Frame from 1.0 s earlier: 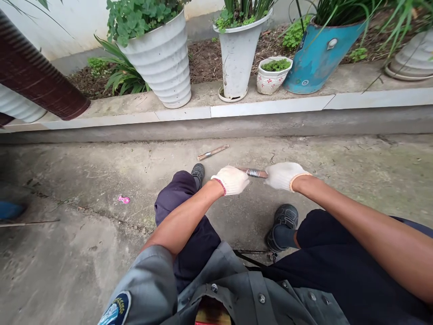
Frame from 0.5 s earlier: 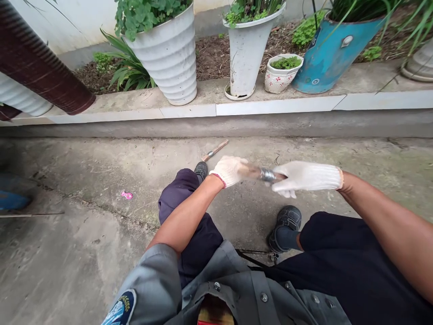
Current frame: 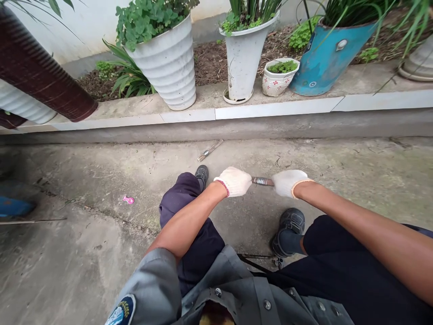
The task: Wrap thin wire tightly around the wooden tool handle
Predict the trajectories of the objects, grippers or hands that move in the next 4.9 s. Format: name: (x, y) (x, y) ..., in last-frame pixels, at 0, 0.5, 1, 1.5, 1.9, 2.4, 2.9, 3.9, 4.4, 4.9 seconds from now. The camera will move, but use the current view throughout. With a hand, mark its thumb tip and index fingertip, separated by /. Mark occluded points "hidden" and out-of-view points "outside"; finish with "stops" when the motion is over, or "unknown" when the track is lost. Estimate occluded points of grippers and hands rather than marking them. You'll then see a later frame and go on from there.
thick wooden tool handle: (272, 183) (278, 185) (270, 202) (272, 160) (271, 203) (273, 161) (272, 193) (276, 201) (276, 207) (281, 238)
thin metal wire: (258, 181) (268, 183) (258, 202) (261, 158) (259, 199) (262, 160) (259, 192) (262, 201) (264, 209) (264, 218)
slim wooden stick with wire coil: (210, 151) (210, 153) (216, 156) (216, 158) (218, 159) (217, 158) (218, 153) (219, 156) (217, 156) (215, 150)
left hand: (249, 184)/(242, 186) (252, 182)/(248, 182) (250, 183)/(245, 182) (251, 173)/(247, 177) (251, 180)/(245, 180) (254, 175)/(250, 178) (253, 181)/(245, 181) (248, 184)/(242, 184) (242, 186)/(241, 185) (250, 203)/(244, 202)
right hand: (276, 189)/(279, 190) (278, 199)/(286, 199) (279, 213)/(281, 209) (263, 170)/(273, 172) (282, 213)/(284, 209) (266, 170)/(277, 173) (282, 199)/(283, 199) (288, 206)/(287, 206) (291, 214)/(288, 213) (301, 247)/(300, 242)

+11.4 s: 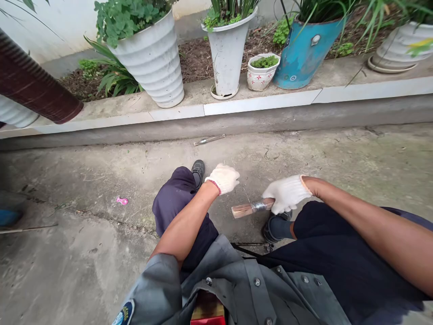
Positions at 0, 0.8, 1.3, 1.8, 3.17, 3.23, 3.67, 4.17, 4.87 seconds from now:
thick wooden tool handle: (267, 204) (270, 186) (261, 216) (266, 170) (260, 172) (263, 174) (271, 212) (272, 217) (273, 224)
thin metal wire: (253, 204) (259, 185) (252, 217) (256, 168) (250, 169) (253, 171) (254, 207) (254, 184) (257, 214)
slim wooden stick with wire coil: (209, 140) (208, 143) (209, 144) (210, 146) (210, 150) (211, 149) (210, 149) (211, 147) (207, 148)
left hand: (238, 182)/(233, 181) (240, 189)/(238, 190) (239, 204)/(233, 203) (242, 180)/(237, 182) (240, 182)/(234, 185) (241, 178)/(236, 180) (245, 182)/(239, 184) (246, 189)/(237, 192) (246, 185)/(239, 187)
right hand: (279, 215)/(277, 211) (274, 199)/(277, 196) (273, 225)/(272, 220) (268, 185)/(272, 184) (254, 181)/(261, 183) (255, 184)/(261, 184) (284, 220)/(282, 217) unknown

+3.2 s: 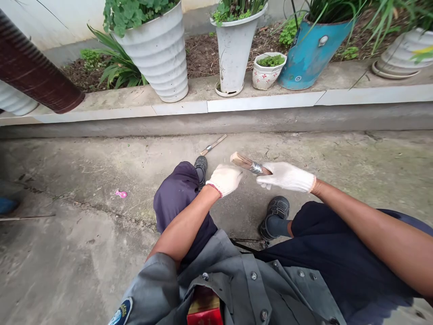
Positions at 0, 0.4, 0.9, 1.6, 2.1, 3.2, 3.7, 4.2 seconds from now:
thick wooden tool handle: (264, 171) (270, 208) (270, 213) (271, 220) (265, 175) (263, 164) (270, 219) (268, 168)
thin metal wire: (254, 168) (254, 203) (254, 181) (256, 210) (254, 173) (253, 167) (256, 213) (256, 171)
slim wooden stick with wire coil: (214, 144) (213, 145) (213, 143) (209, 144) (208, 143) (207, 145) (205, 146) (202, 144)
left hand: (242, 174)/(237, 177) (245, 179)/(239, 180) (246, 185)/(238, 188) (246, 182)/(239, 184) (244, 188)/(235, 191) (248, 185)/(240, 187) (248, 186)/(239, 187) (247, 191)/(239, 194)
right hand: (256, 181)/(262, 181) (283, 216)/(281, 213) unknown

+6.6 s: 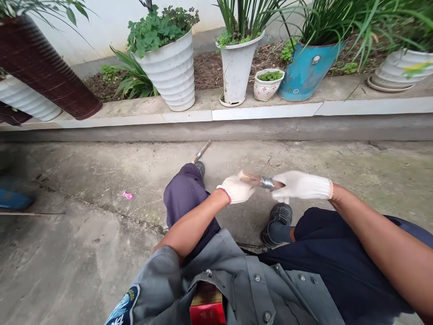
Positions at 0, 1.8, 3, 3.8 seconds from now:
thick wooden tool handle: (275, 184) (271, 189) (267, 183) (265, 218)
thin metal wire: (265, 182) (261, 187) (259, 181) (255, 217)
slim wooden stick with wire coil: (203, 151) (199, 155) (197, 157) (208, 160)
left hand: (255, 191)/(248, 192) (254, 205)/(245, 207) (251, 192)/(248, 193) (252, 198)/(245, 201)
right hand: (274, 199)/(275, 197) (268, 196)/(275, 198) (262, 194)/(269, 194) (276, 230)/(273, 228)

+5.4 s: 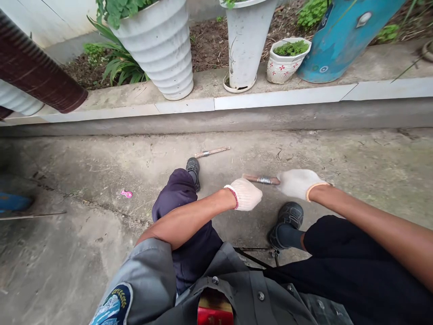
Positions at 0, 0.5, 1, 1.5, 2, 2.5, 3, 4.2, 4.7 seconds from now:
thick wooden tool handle: (274, 181) (274, 198) (274, 169) (271, 184) (273, 179) (274, 174) (277, 180) hidden hidden
thin metal wire: (263, 181) (258, 190) (263, 167) (261, 182) (260, 188) (265, 170) (265, 178) (269, 177) (279, 177)
slim wooden stick with wire coil: (212, 152) (211, 151) (212, 149) (206, 143) (209, 145) (208, 146) (214, 148) (201, 150) (198, 151)
left hand: (255, 201)/(249, 203) (250, 173)/(243, 174) (255, 187)/(245, 186) (244, 179)/(239, 180) (253, 186)/(245, 187) (240, 181)/(239, 181) (253, 190)/(245, 191) (256, 188)/(247, 189) (256, 179)/(252, 181)
right hand: (276, 185)/(283, 188) (280, 211)/(289, 206) (272, 176)/(281, 179) (270, 197)/(279, 195) unknown

